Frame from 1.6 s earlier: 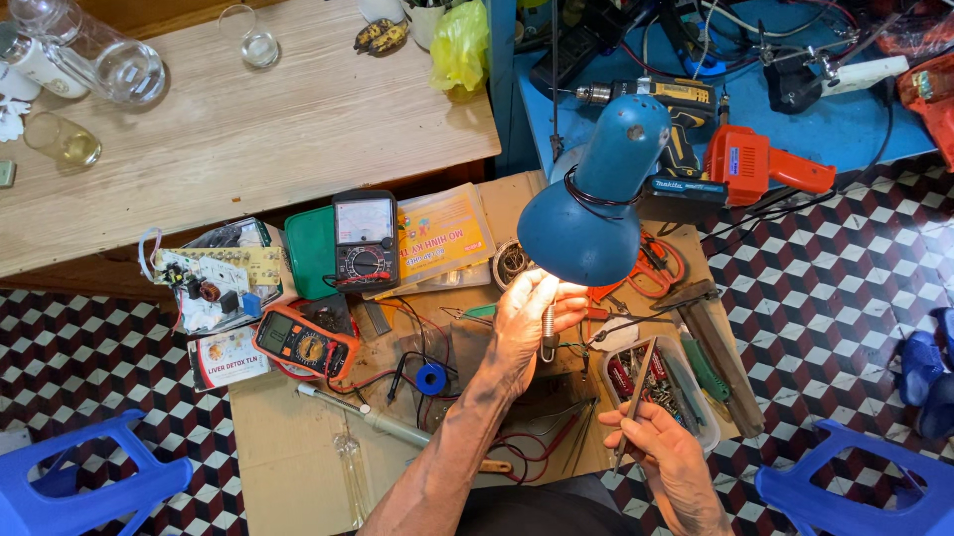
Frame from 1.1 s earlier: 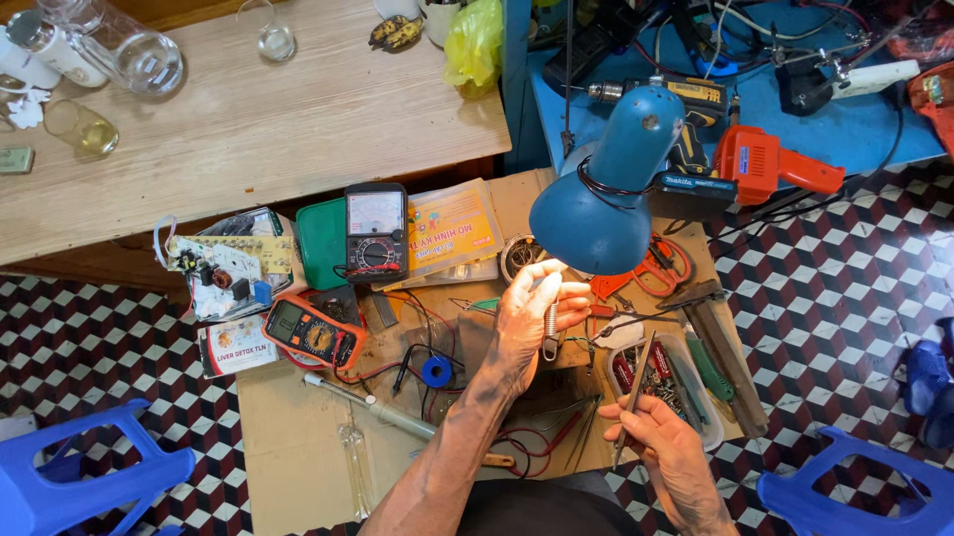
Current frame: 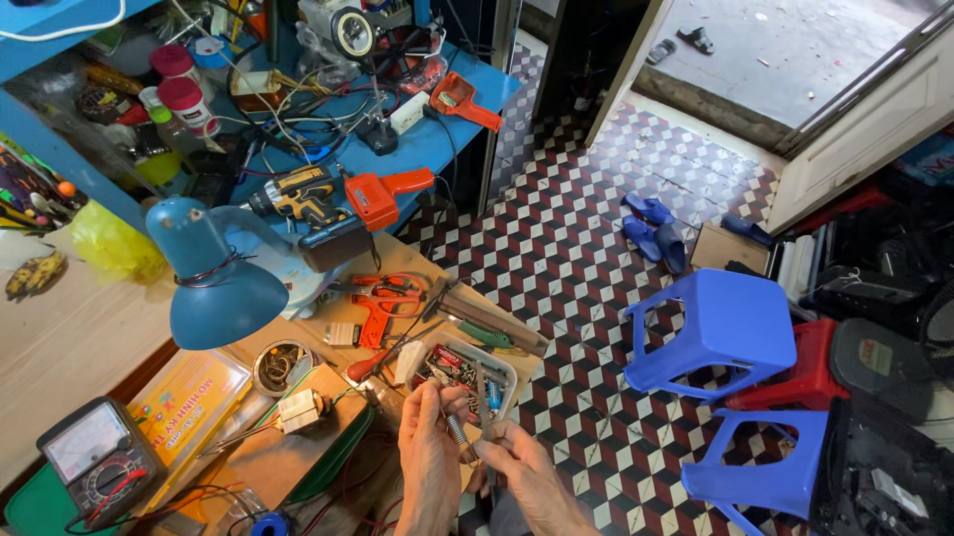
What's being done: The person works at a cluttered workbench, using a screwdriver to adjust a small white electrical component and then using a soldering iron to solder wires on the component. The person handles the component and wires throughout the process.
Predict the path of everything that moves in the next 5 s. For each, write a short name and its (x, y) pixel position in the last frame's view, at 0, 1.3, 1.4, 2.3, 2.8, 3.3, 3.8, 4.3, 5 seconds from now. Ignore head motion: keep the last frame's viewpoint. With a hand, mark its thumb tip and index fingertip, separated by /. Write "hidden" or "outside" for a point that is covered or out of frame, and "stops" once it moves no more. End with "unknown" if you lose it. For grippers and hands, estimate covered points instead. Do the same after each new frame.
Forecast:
flat metal file: (483, 409) (326, 446) (314, 447) (297, 451) (274, 462) (294, 465) (282, 468) (272, 465) (292, 448)
left hand: (425, 390)/(437, 385) (286, 471)/(306, 456) stops
right hand: (481, 442)/(474, 441) (354, 458)/(362, 450) (339, 456)/(347, 448) (332, 454)/(309, 444) (330, 464)/(297, 456) (330, 465)/(295, 458) (329, 468)/(295, 461) (323, 468)/(291, 460) (331, 453)/(304, 444)

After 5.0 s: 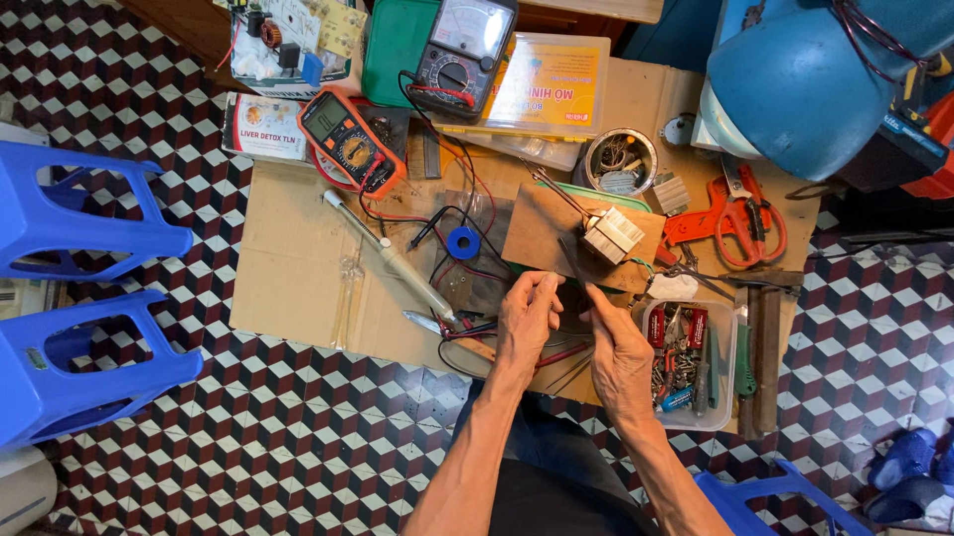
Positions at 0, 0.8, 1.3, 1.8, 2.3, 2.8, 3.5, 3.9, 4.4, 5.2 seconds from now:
flat metal file: (577, 274) (556, 270) (563, 279) (548, 253) (562, 278) (581, 275) (559, 272) (550, 263) (555, 270) (559, 278)
right hand: (595, 318)/(589, 285) (582, 323)/(573, 287) (579, 316)/(570, 280) (576, 315)/(568, 280) (579, 319)/(570, 282) (599, 329)/(593, 294) (591, 327)/(580, 292) (574, 321)/(568, 288) (576, 322)/(568, 288) (572, 315)/(567, 280)

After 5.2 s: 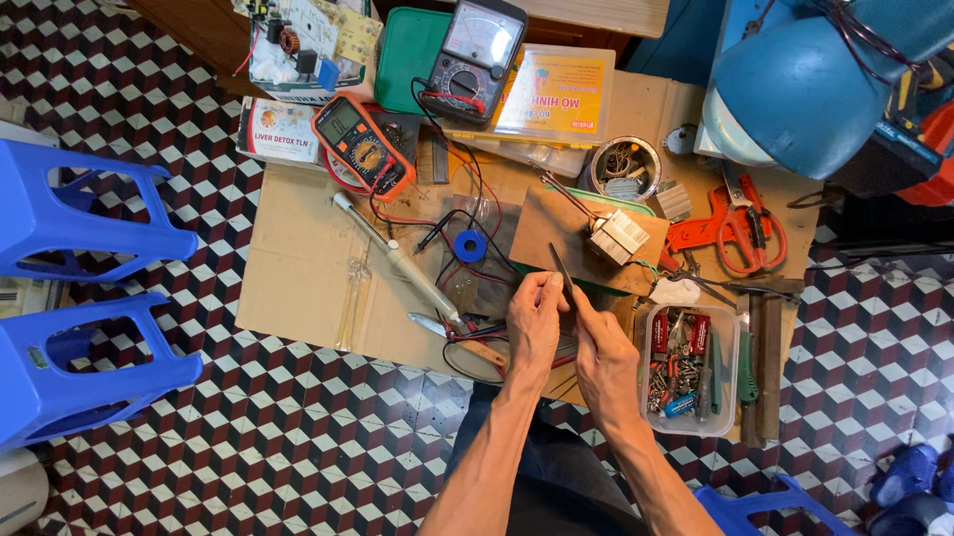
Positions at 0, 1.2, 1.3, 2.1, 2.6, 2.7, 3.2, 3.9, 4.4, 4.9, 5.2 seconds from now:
flat metal file: (565, 275) (582, 276) (580, 275) (586, 277) (575, 290) (570, 275) (567, 273) (572, 289) (559, 249) (685, 393) hidden
small silver screwdriver: hidden hidden hidden hidden hidden hidden hidden hidden hidden (564, 277) (596, 374)
left hand: (556, 274)/(564, 284) (554, 275)/(558, 282) (554, 275)/(557, 283) (559, 272)/(567, 282) (557, 272)/(561, 289) (557, 273)/(561, 289) (555, 273)/(562, 287) (556, 273)/(563, 288) (555, 271)/(565, 286) (560, 276)/(571, 284) (604, 334)/(609, 332)
right hand: (578, 312)/(573, 277) (600, 320)/(595, 286) (598, 321)/(593, 286) (602, 322)/(597, 290) (592, 332)/(582, 295) (589, 327)/(581, 290) (582, 318)/(577, 283) (582, 320)/(577, 283) (580, 305)/(576, 270) (692, 441)/(700, 404) (682, 421)/(684, 399)

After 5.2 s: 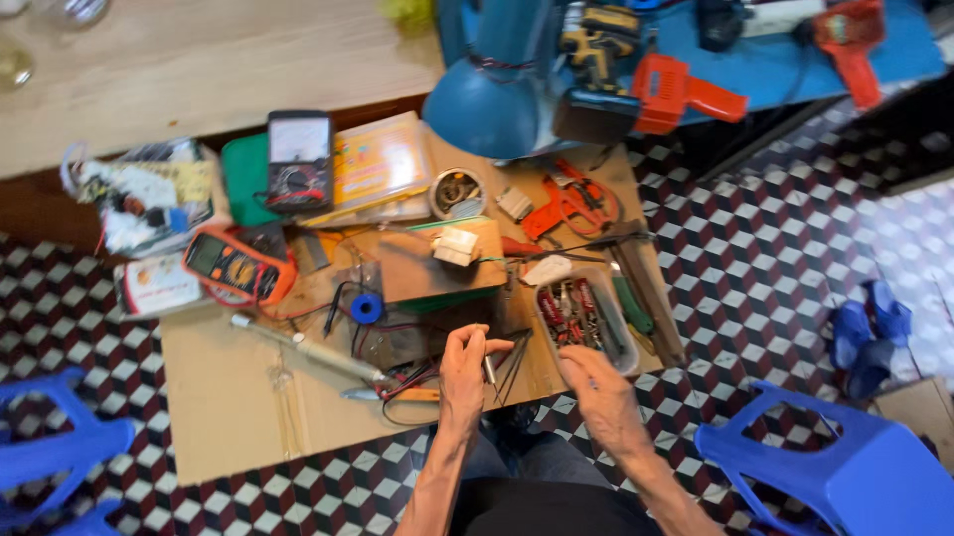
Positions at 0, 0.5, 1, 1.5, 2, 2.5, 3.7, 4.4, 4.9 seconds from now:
small silver screwdriver: (489, 368) (624, 419) (583, 453) (570, 440) (621, 413) (539, 237) (469, 231) (419, 206) (433, 207)
small white transformer with copper prongs: (456, 247) (456, 247) (456, 247) (456, 247) (456, 247) (456, 247) (414, 244) (400, 241) (415, 240)
left hand: (475, 332)/(485, 328) (619, 403)/(620, 390) (576, 400)/(575, 410) (531, 402)/(533, 419) (368, 285)/(381, 308) (409, 260)/(399, 257) (399, 244)/(395, 266) (366, 255)/(390, 272) (406, 250)/(395, 264)
right hand: (570, 370)/(569, 352) (622, 441)/(599, 436) (607, 450)/(579, 446) (575, 447)/(572, 426) (637, 402)/(611, 390) (524, 231)/(520, 223) (448, 220)/(447, 225) (386, 254)/(404, 208) (406, 249)/(418, 211)

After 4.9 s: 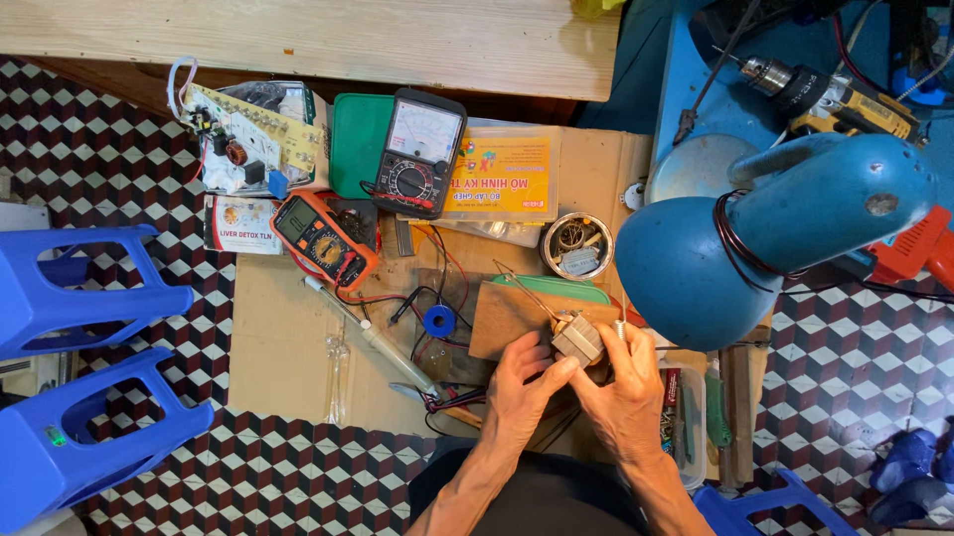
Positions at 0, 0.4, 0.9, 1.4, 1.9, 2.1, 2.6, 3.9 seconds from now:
small silver screwdriver: (620, 328) (647, 331) (648, 331) (649, 330) (648, 334) (647, 343) (618, 372) (669, 376)
small white transformer with copper prongs: (577, 341) (606, 348) (606, 349) (606, 349) (602, 359) (599, 367) (597, 359) (650, 386)
left hand: (569, 363)/(535, 334) (594, 363)/(574, 327) (595, 363)/(575, 330) (595, 362)/(575, 331) (595, 366)/(575, 331) (596, 363)/(578, 328) (586, 353)/(586, 316) (573, 312)/(578, 306)
right hand: (568, 360)/(600, 323) (587, 361)/(617, 324) (599, 365)/(626, 330) (598, 362)/(625, 328) (596, 366)/(626, 331) (588, 369)/(622, 336) (575, 386)/(607, 359) (654, 397)/(663, 393)

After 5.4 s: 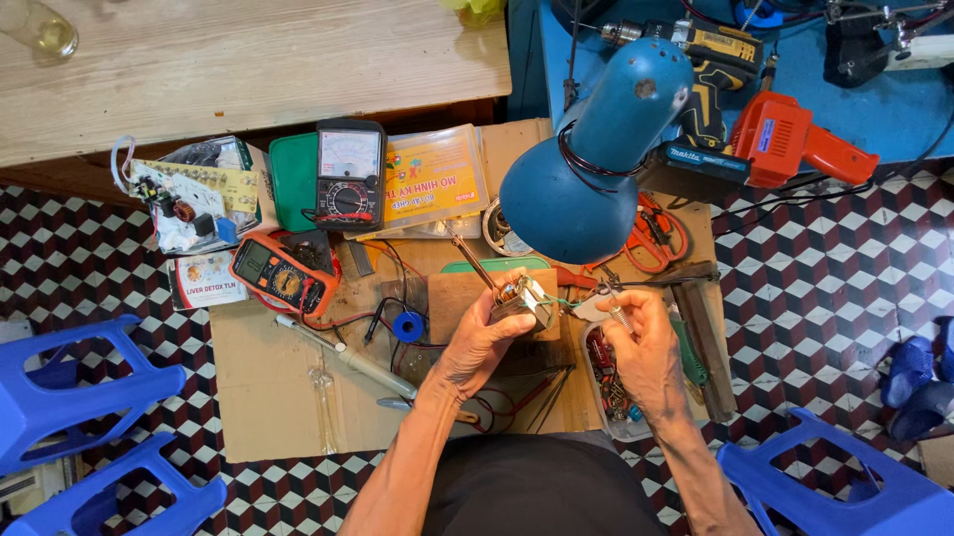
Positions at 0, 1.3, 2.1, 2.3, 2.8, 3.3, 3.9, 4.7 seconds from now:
small silver screwdriver: (619, 314) (573, 315) (556, 301) (555, 300) (549, 292) (547, 297) (544, 299) (565, 298)
small white transformer with copper prongs: (522, 304) (516, 298) (514, 299) (511, 299) (508, 300) (504, 294) stops
left hand: (526, 321)/(523, 277) (530, 307)/(529, 282) (526, 304)/(529, 283) (523, 305)/(526, 282) (511, 302)/(526, 289) (516, 300)/(516, 272) (520, 303)/(509, 262) (518, 305)/(482, 244)
right hand: (604, 315)/(610, 297) (556, 322)/(553, 317) (550, 312)/(549, 291) (549, 312)/(549, 290) (550, 307)/(547, 288) (548, 310)/(543, 290) (538, 310)/(534, 289) (572, 316)/(566, 296)

